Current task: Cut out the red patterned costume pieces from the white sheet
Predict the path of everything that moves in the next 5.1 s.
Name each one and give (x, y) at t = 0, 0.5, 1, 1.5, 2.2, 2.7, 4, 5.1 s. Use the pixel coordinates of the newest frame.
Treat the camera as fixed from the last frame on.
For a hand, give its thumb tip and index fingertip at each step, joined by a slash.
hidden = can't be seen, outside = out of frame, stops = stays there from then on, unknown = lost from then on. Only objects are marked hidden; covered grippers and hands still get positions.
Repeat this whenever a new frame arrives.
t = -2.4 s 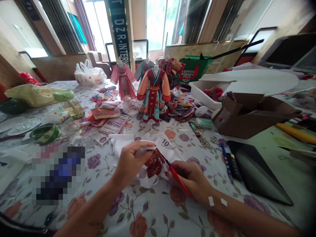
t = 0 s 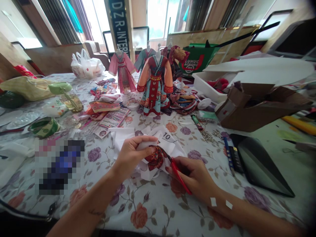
red-handled scissors: (176, 172) (176, 171) (176, 172) (177, 171) (180, 171) (184, 171) stops
left hand: (156, 148)/(157, 141) (157, 149)/(157, 140) (157, 149)/(157, 140) (155, 148)/(157, 139) (156, 151)/(160, 143) (160, 152)/(160, 141) (160, 157)/(164, 145) (160, 157)/(164, 145)
right hand: (165, 172)/(173, 176) (165, 171)/(175, 177) (165, 171)/(177, 178) (166, 170)/(172, 175) (167, 172)/(175, 178) (169, 172)/(182, 180) (170, 174)/(181, 184) (168, 173)/(180, 184)

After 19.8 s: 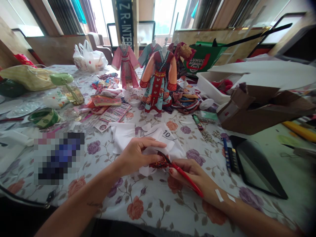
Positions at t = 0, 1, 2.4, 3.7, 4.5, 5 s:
red-handled scissors: (181, 172) (181, 172) (190, 161) (191, 158) (186, 166) (183, 164)
white sheet with red patterned pieces: (155, 161) (155, 161) (152, 142) (154, 147) (155, 155) (156, 153)
left hand: (163, 158)/(168, 147) (163, 158)/(167, 146) (148, 113)/(144, 108) (147, 134)/(145, 132) (157, 144)/(157, 138) (158, 141)/(156, 137)
right hand: (167, 170)/(175, 184) (167, 168)/(173, 184) (179, 155)/(188, 168) (182, 149)/(190, 166) (176, 159)/(187, 171) (172, 159)/(183, 169)

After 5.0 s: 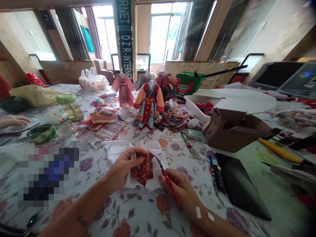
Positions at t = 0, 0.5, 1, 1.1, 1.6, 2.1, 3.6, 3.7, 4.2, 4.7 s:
left hand: (146, 158)/(145, 153) (147, 157)/(143, 154) (154, 150)/(154, 145) (155, 151)/(154, 146) (151, 156)/(150, 148) stops

